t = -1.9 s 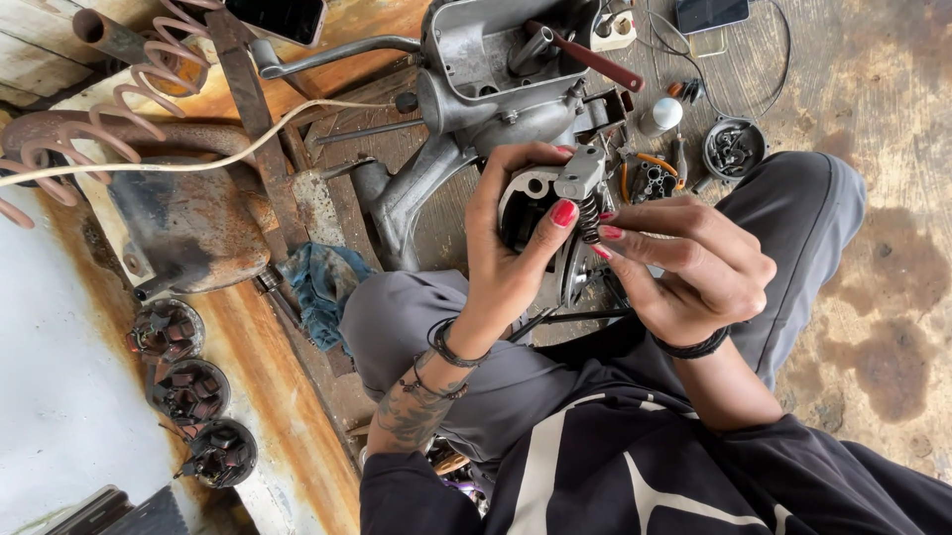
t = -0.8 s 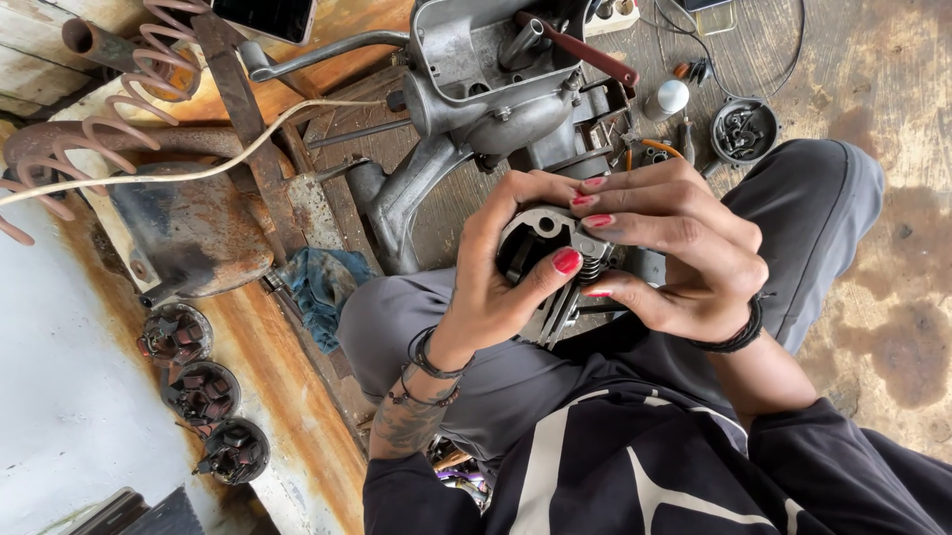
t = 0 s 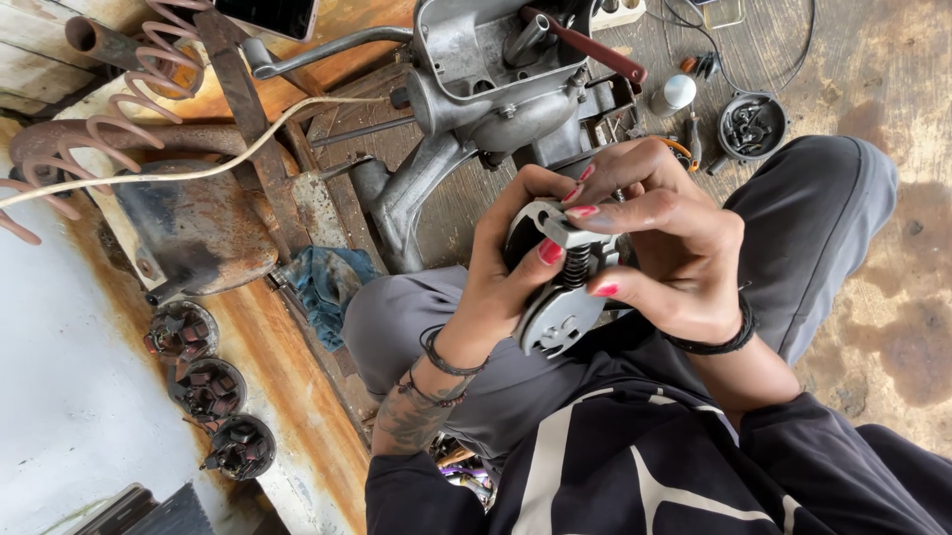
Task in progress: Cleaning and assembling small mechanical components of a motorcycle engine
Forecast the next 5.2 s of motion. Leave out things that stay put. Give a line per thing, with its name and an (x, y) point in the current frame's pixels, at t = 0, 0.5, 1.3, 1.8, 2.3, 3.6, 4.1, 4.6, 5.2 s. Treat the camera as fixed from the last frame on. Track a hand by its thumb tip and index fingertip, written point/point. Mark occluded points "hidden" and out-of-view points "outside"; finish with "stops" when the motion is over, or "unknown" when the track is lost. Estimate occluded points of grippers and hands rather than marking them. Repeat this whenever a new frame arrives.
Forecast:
metal gear selector assembly: (562, 278) (567, 279) (567, 244) (531, 204) (527, 215) (405, 376) hidden hidden outside
coil spring: (576, 265) (568, 261) (558, 219) (516, 204) hidden (386, 332) hidden hidden outside
small dark metal plunger: hidden hidden hidden hidden hidden (649, 136) outside outside outside
left hand: (565, 247)/(575, 200) (555, 249)/(594, 206) (551, 209)/(572, 174) (501, 197)/(532, 166) (513, 206)/(515, 205) (366, 338)/(399, 216) unknown
right hand: (592, 280)/(579, 225) (671, 227)/(677, 187) (796, 91)/(797, 81) (721, 181)/(729, 175) (720, 195)/(721, 179) (669, 164)/(684, 112) outside outside outside

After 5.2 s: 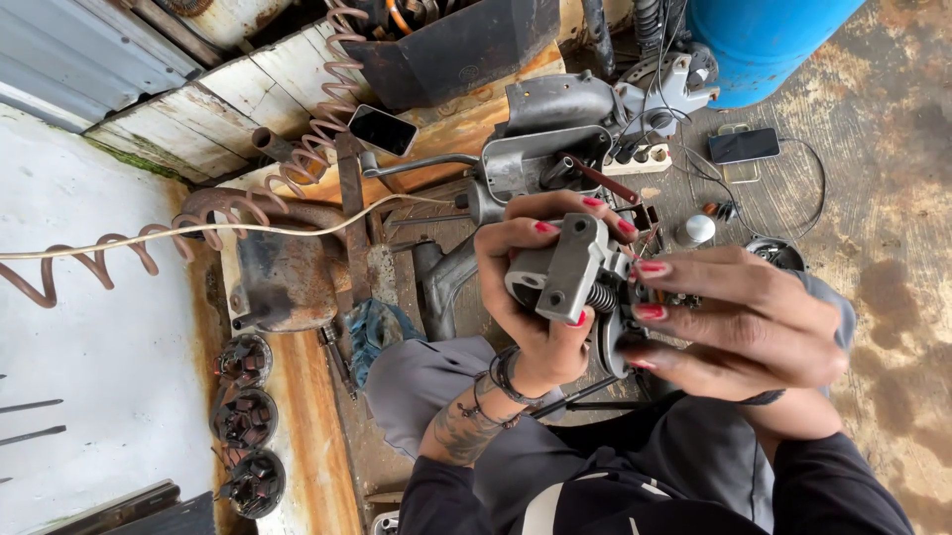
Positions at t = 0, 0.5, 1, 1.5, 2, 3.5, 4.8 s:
metal gear selector assembly: (574, 285) (572, 279) (588, 254) (595, 239) (605, 223) (572, 263) (607, 311)
coil spring: (601, 296) (599, 285) (621, 256) (625, 233) hidden (639, 260) (641, 287)
small dark metal plunger: (640, 305) (633, 308) (652, 284) (734, 249) (721, 214) hidden (700, 318)
left hand: (593, 287)/(550, 234) (584, 282)/(540, 230) (592, 255)/(556, 194) (607, 222)/(570, 169) (633, 224)/(599, 150) (620, 278)/(604, 218) (620, 293)/(584, 238)
right hand: (629, 349)/(653, 321) (642, 324)/(666, 300) (658, 302)/(677, 280) (754, 253)/(737, 220) (631, 236)/(661, 211) (629, 276)/(663, 255) (697, 328)/(729, 315)

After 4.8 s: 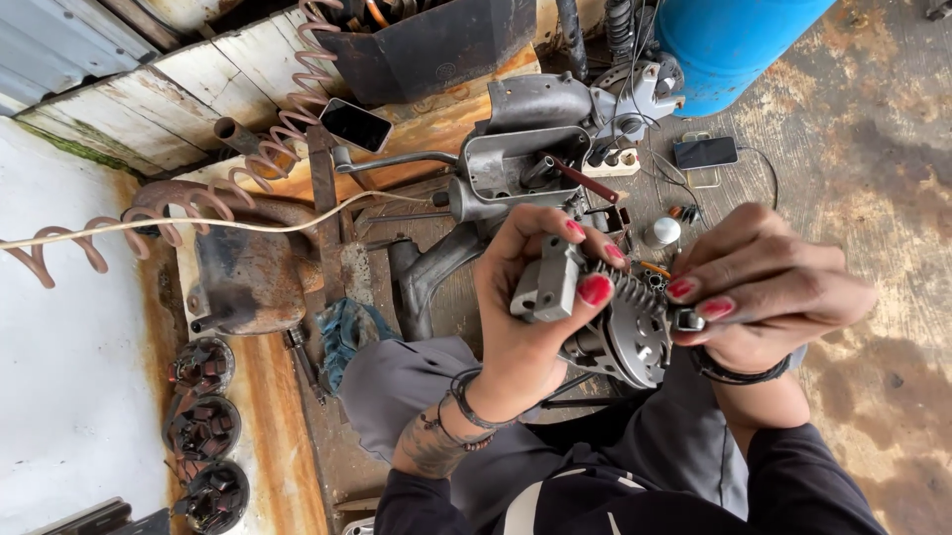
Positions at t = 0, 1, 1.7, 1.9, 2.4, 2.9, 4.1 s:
metal gear selector assembly: (598, 315) (593, 328) (592, 335) (586, 335) (584, 344) (582, 327) (584, 304)
coil spring: (632, 290) (641, 319) (650, 331) (651, 339) (651, 355) (642, 342) (629, 274)
small dark metal plunger: (686, 318) (664, 347) (675, 364) (675, 369) (667, 390) (664, 400) (657, 299)
left hand: (610, 296)/(574, 240) (621, 316)/(583, 257) (630, 328)/(594, 269) (631, 337)/(594, 273) (639, 380)/(617, 300) (623, 396)/(627, 266) (605, 245)/(607, 220)
right hand: (684, 328)/(714, 315) (660, 351)/(687, 340) (687, 352)/(711, 357) (687, 364)/(709, 368) (688, 378)/(708, 394) (661, 394)/(667, 395) (650, 301)/(671, 287)

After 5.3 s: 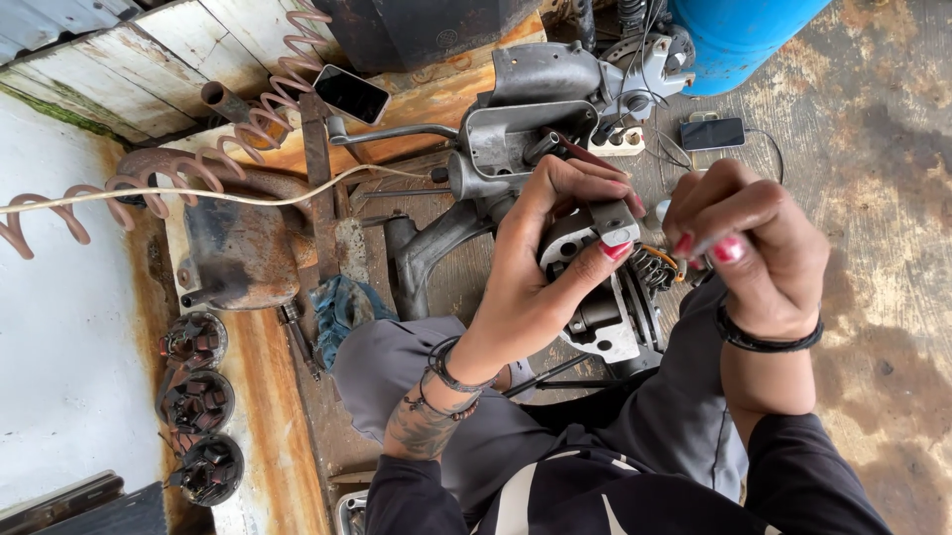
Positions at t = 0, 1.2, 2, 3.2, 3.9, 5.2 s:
metal gear selector assembly: (601, 290) (598, 305) (612, 293) (601, 280) (586, 332) (591, 296)
coil spring: (650, 269) (632, 279) (633, 256) (644, 216) (645, 253) (624, 263)
small dark metal plunger: (705, 247) hidden (725, 242) (719, 220) hidden hidden
left hand: (629, 244)/(623, 201) (587, 253)/(597, 183) (596, 229)/(623, 210) (562, 206)/(574, 169) (620, 243)/(650, 207) (596, 245)/(593, 186)
right hand: (706, 247)/(700, 244) (628, 309)/(614, 227) (636, 286)/(663, 265) (669, 261)/(663, 232) (665, 243)/(664, 223) (643, 294)/(668, 285)

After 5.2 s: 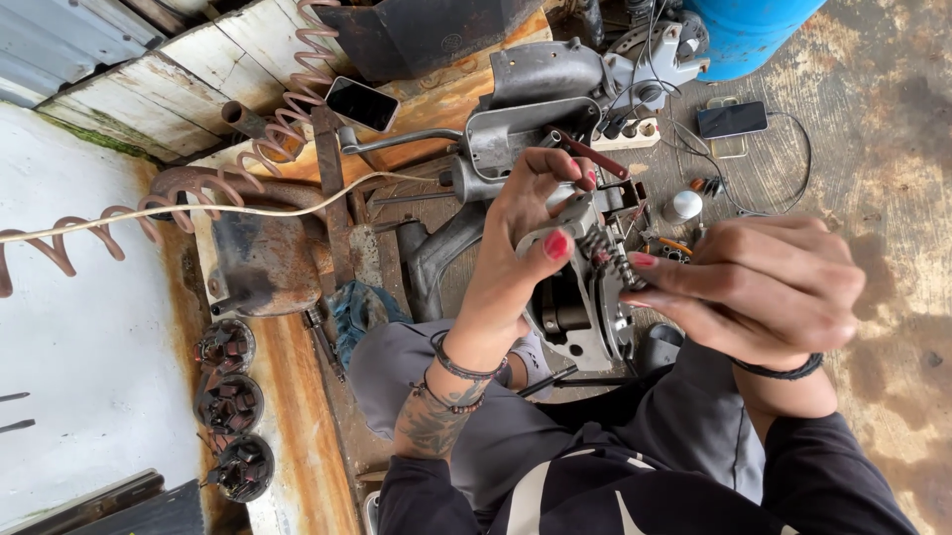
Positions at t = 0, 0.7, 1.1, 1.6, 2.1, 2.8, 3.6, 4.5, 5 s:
metal gear selector assembly: (574, 290) (524, 277) (462, 302) (491, 290) (520, 290) (519, 295) (531, 295) (535, 295) (523, 293)
coil spring: (611, 256) (570, 257) (465, 312) (484, 315) (511, 324) (524, 330) (539, 337) stops
left hand: (573, 241)/(576, 182) (570, 281)/(523, 226) (459, 348)/(450, 304) (494, 343)/(481, 303) (535, 346)/(505, 320) (544, 342)/(521, 315) (552, 347)/(537, 318) (551, 343)/(537, 318) (548, 347)/(514, 306)
right hand: (631, 286)/(656, 277) (586, 282)/(567, 257) (493, 307)/(476, 287) (499, 296)/(487, 297) (526, 308)/(508, 304) (528, 330)/(526, 327) (554, 326)/(549, 328) (542, 329)/(548, 327) (549, 337)/(553, 320)

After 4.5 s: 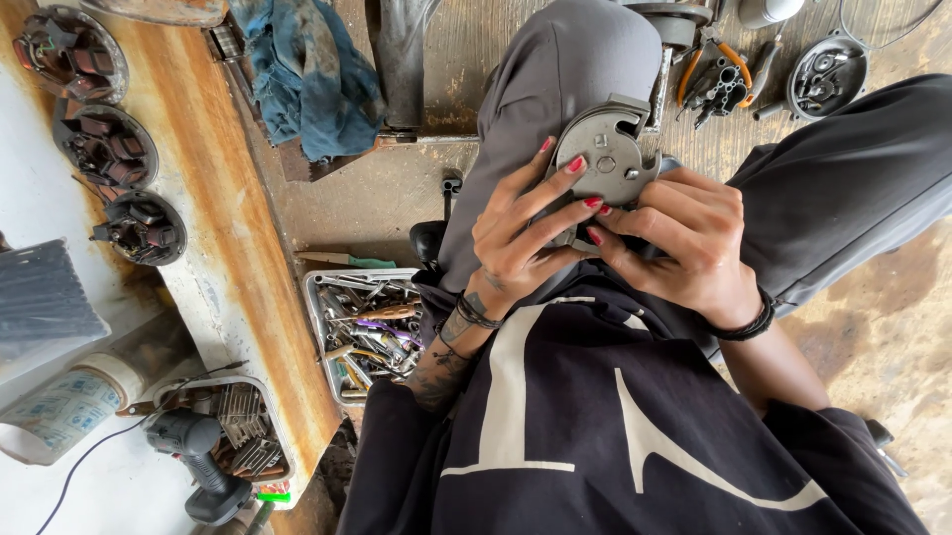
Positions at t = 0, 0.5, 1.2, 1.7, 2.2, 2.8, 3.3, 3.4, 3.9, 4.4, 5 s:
metal gear selector assembly: (605, 166) (597, 164) (598, 162) (594, 168) (594, 168) (539, 154) (529, 149) (524, 144) (547, 143) (593, 126) (642, 131)
coil spring: (592, 225) (595, 223) (672, 140) (666, 38) (675, 27) (576, 154) (560, 150) (556, 150) (564, 155) (586, 127) (640, 135)
small dark metal plunger: hidden hidden (732, 146) (739, 50) (770, 32) (653, 166) (625, 175) (621, 175) (640, 186) (654, 179) (714, 180)
left hand: (606, 243)/(599, 204) (605, 252)/(579, 183) (616, 246)/(567, 137) (601, 246)/(538, 149) (585, 250)/(534, 158) (496, 166)/(500, 81) (487, 134)/(491, 85) (483, 123)/(465, 98) (500, 110)/(504, 80) (562, 100)/(563, 76) (613, 101)/(621, 82)
right hand: (598, 220)/(607, 217) (603, 232)/(617, 210) (708, 131)/(727, 118) (702, 35)/(722, 19) (727, 18)/(743, 7) (570, 169)/(614, 155) (563, 169)/(588, 164) (561, 167)/(588, 163) (561, 175)/(596, 173) (576, 146)/(612, 146) (607, 160)/(659, 151)

